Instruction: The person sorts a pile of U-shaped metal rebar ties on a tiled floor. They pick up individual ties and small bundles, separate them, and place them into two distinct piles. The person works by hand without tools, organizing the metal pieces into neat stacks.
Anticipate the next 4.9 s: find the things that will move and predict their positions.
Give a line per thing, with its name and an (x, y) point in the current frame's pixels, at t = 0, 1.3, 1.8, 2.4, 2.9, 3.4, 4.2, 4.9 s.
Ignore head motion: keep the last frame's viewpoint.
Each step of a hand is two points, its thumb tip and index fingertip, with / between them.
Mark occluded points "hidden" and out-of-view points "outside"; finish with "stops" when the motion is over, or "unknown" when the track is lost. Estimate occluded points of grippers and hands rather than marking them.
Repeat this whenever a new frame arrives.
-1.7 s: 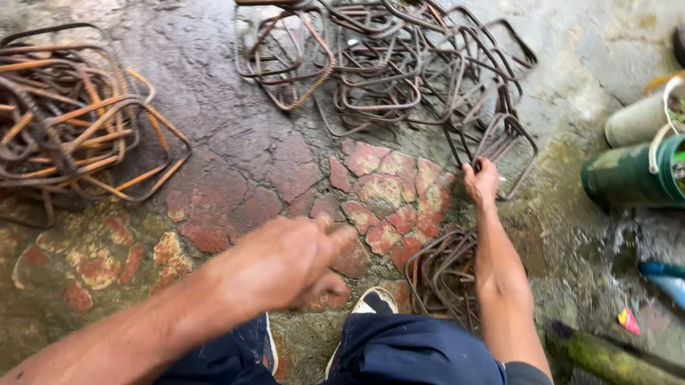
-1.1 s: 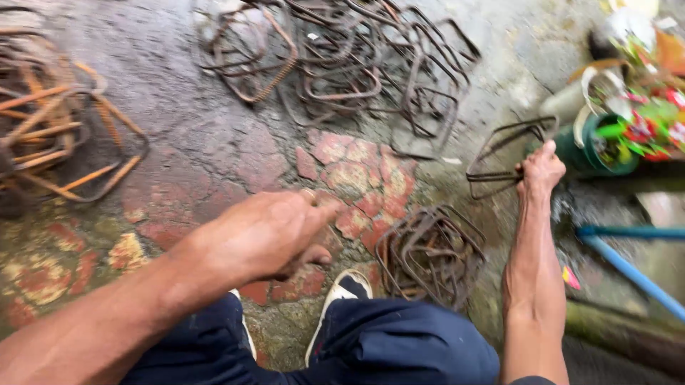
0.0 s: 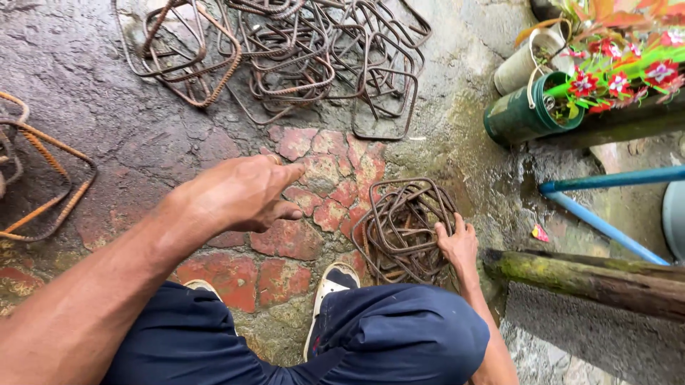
few square rebar ties: (383, 105) (385, 142) (415, 138) (421, 118) (409, 112) (487, 120) (434, 223) (380, 213)
left hand: (307, 209)/(298, 181) (327, 272)/(324, 231) (341, 261)/(323, 219) (315, 291)/(317, 220) (317, 295)/(316, 235) (343, 306)/(348, 252) (345, 271)/(350, 227) (346, 255)/(348, 201)
right hand: (435, 226)/(455, 215) (353, 110)/(356, 124) (428, 110)/(426, 113) (381, 100)/(390, 90) (392, 106)/(383, 108) (479, 87)/(482, 87) (382, 253)/(405, 241) (372, 254)/(377, 231)

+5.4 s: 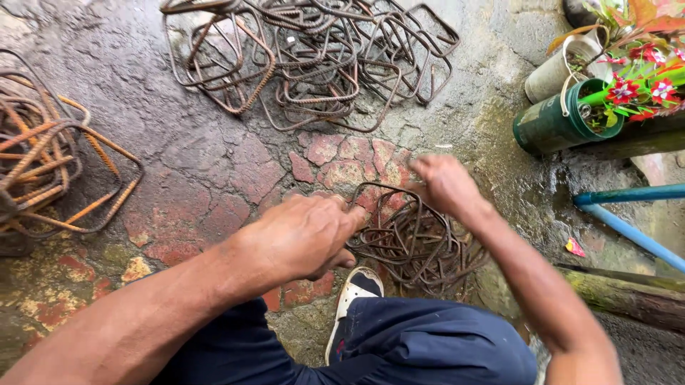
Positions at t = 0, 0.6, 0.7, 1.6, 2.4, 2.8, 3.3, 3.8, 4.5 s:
bundle of ribbed rebar ties: hidden hidden hidden (327, 32) (354, 57) (357, 59) (392, 50) (436, 89) (496, 222)
single square rebar tie: hidden hidden hidden hidden hidden hidden hidden (356, 176) (293, 272)
left hand: (356, 263)/(362, 210) (362, 311)/(363, 292) (342, 304)/(344, 277) unknown
right hand: (408, 190)/(410, 171) (318, 71)/(322, 35) (310, 51)/(312, 11) (322, 85)/(335, 72) (337, 92)/(355, 41) (333, 95)/(360, 50) (399, 66)/(396, 44) (460, 101)/(463, 84) (494, 254)/(497, 246)

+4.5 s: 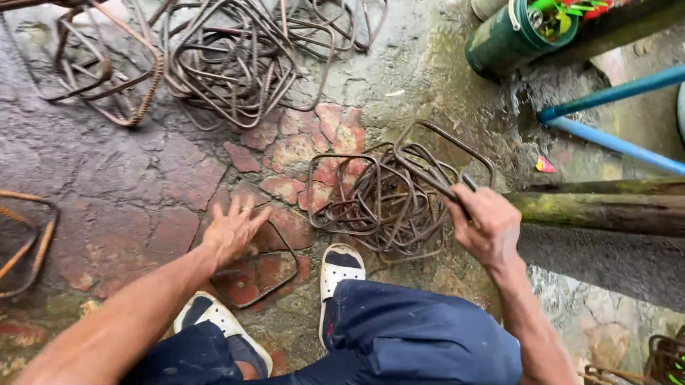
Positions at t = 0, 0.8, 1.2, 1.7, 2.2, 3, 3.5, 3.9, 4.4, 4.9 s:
bundle of ribbed rebar ties: (443, 166) (434, 188) hidden hidden hidden hidden hidden hidden hidden hidden
single square rebar tie: (255, 264) (426, 174) (424, 195) (413, 195) (413, 195) hidden hidden hidden hidden hidden
tangled clump of rebar ties: (230, 66) (230, 66) (230, 66) (230, 66) (216, 52) (162, 135) (164, 144) (169, 152) stops
bunch of interlocked rebar ties: hidden hidden hidden outside outside outside outside (314, 4) (339, 29) (384, 58)
left hand: (253, 236)/(266, 213) (374, 143)/(370, 143) (394, 172)/(369, 139) (283, 93)/(288, 72) (240, 107)/(262, 87) (204, 211)/(178, 177) (216, 222)/(185, 185) (298, 161)/(293, 146) (316, 136)/(304, 131) (231, 110)/(246, 113)
right hand: (447, 201)/(447, 192) (439, 230)/(471, 208) (452, 219)/(475, 197) (425, 215)/(455, 187) (397, 202)/(404, 168) (339, 38)/(354, 18) (325, 35)/(350, 12) (336, 48)/(346, 41) (350, 73)/(362, 76) (398, 22)/(407, 62)

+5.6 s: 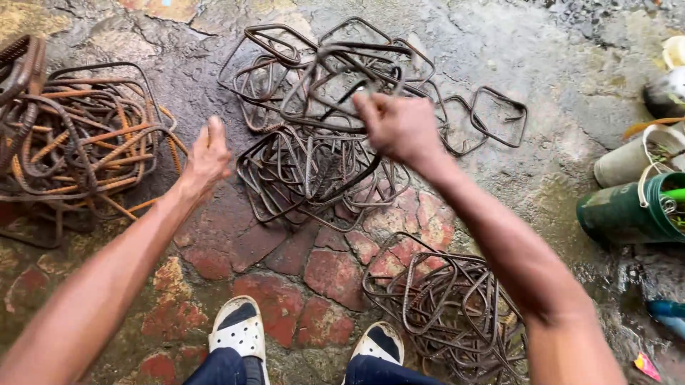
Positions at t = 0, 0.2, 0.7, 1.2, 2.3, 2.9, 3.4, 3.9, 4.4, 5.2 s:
bunch of interlocked rebar ties: (342, 91) (340, 92) (361, 84) (361, 84) (361, 84) (361, 84) hidden hidden hidden hidden
pair of dark rebar ties: (482, 120) (482, 120) (482, 120) (482, 120) (476, 129) (515, 167) (642, 261) (503, 316) hidden hidden
left hand: (219, 120)/(227, 135) (262, 121)/(252, 110) (324, 132)/(313, 130) (359, 161)/(354, 122) (363, 165)/(361, 140) (362, 176)/(358, 148) (283, 87)/(266, 85) (274, 117)/(254, 109) (283, 127)/(274, 138) (254, 151)/(239, 151)
right hand: (350, 105)/(363, 116) (315, 140)/(322, 98) (359, 139)/(369, 130) (426, 128)/(439, 116) (465, 169)/(474, 150) (543, 143)/(548, 155) (660, 320)/(678, 316) (462, 362)/(489, 338) (454, 277)/(473, 235) (338, 169)/(350, 110)

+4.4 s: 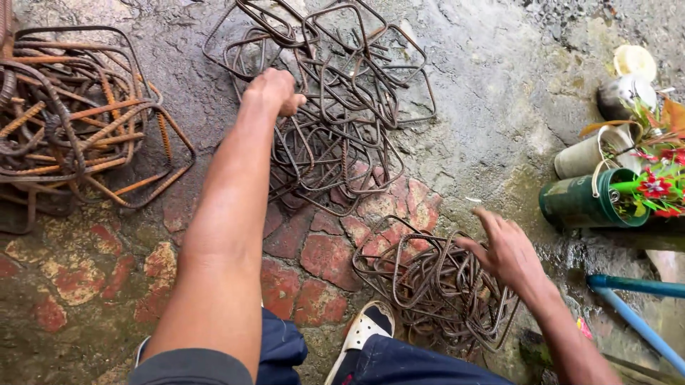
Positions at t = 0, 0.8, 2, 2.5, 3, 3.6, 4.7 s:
rusty rebar tie: hidden (362, 99) (535, 229) (493, 290) (486, 293) hidden hidden
small bunch of brown rebar ties: (405, 80) (405, 80) (405, 80) (405, 80) (405, 80) (401, 73) (547, 174)
left hand: (299, 100)/(291, 111) (263, 123)/(245, 122) (281, 85)/(264, 75) (270, 93)/(252, 85) (282, 114)/(262, 113) (304, 163)/(300, 114) (308, 162)/(304, 112)
right hand: (456, 246)/(472, 210) (344, 145)/(355, 87) (546, 268)/(562, 273) (448, 311)/(465, 316) (463, 305)/(479, 283) (384, 112)/(396, 76) (582, 184)/(603, 189)

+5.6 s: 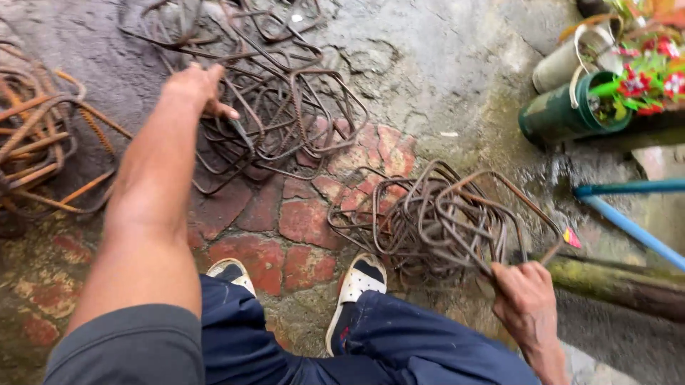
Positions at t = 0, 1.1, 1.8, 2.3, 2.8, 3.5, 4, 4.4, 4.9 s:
tangled clump of rebar ties: (262, 123) (262, 123) (262, 123) (262, 123) (255, 130) (245, 135) stops
small bunch of brown rebar ties: (492, 222) (468, 223) (468, 223) (468, 223) hidden hidden hidden hidden hidden
two hooked square rebar ties: (324, 110) (324, 110) (326, 101) (306, 107) (335, 82) (334, 104) (300, 92) (370, 36) (596, 130)
thin square rebar tie: hidden hidden hidden hidden hidden (198, 86) (154, 115) (154, 115) hidden
left hand: (239, 118)/(217, 77) (240, 101)/(217, 78) (232, 95)/(218, 91) (247, 83)/(229, 84) (285, 72)/(278, 90) (178, 49)/(181, 49) (268, 104)/(234, 87) (261, 96)/(258, 96) (227, 101)/(206, 85)
right hand: (506, 279)/(491, 273) (468, 226)/(483, 202) (304, 132)/(315, 108) (308, 99)/(324, 95) (346, 67)/(346, 62) (331, 69)/(342, 77) (317, 52)/(320, 55) outside (638, 133)/(655, 153)

